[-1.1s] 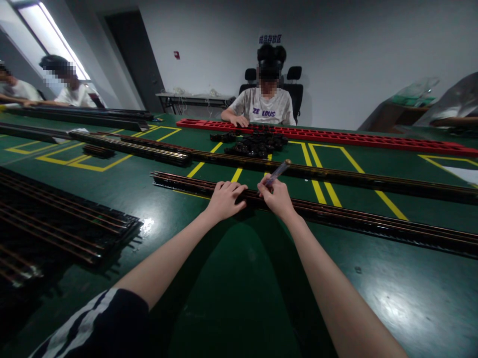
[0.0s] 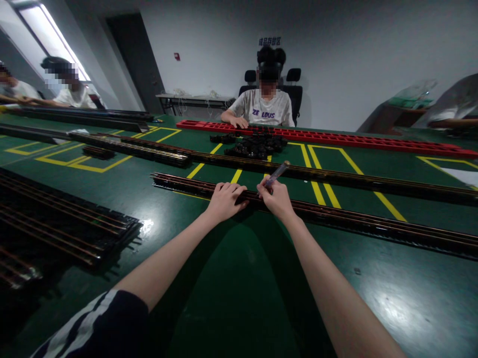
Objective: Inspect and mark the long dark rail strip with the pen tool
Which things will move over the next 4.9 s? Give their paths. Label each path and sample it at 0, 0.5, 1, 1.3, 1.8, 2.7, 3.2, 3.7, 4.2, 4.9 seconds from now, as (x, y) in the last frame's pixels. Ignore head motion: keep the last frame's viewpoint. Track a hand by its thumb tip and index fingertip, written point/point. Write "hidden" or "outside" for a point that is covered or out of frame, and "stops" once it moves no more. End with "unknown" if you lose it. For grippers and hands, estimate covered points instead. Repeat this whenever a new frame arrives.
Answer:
long dark rail strip: (321, 215) (321, 215) (319, 214) (318, 214) (318, 214) (314, 213) stops
left hand: (246, 201)/(246, 190) (246, 200)/(246, 191) (245, 199)/(244, 193) (243, 199)/(245, 193) (242, 198)/(245, 191) (239, 197)/(246, 191) (239, 197)/(246, 191) (238, 196)/(247, 190) (233, 197)/(248, 190) (244, 202)/(249, 190)

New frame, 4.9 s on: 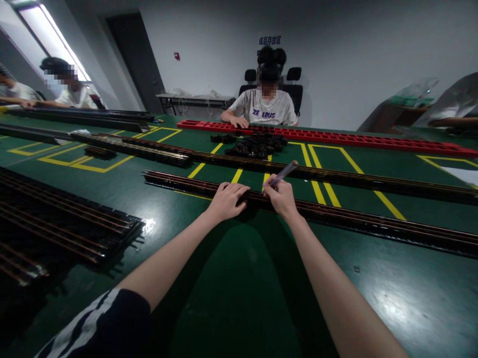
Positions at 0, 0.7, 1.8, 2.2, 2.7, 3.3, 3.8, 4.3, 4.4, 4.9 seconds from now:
translucent purple pen tool: (282, 174) (293, 180) stops
long dark rail strip: (312, 213) (322, 216) (329, 217) stops
left hand: (245, 201)/(250, 190) (250, 202)/(253, 190) (260, 202)/(257, 194) stops
right hand: (263, 183)/(265, 190) (272, 186)/(272, 192) (273, 193)/(278, 194) stops

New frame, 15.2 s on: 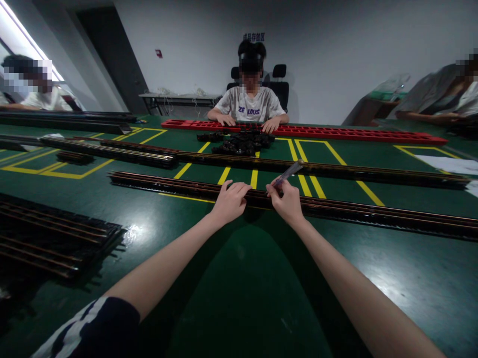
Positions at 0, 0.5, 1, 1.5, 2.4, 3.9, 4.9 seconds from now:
left hand: (242, 198)/(252, 190) (248, 200)/(253, 189) (248, 199)/(253, 190) (248, 199)/(252, 188) (253, 201)/(251, 189) (251, 198)/(249, 191) (244, 197)/(253, 190)

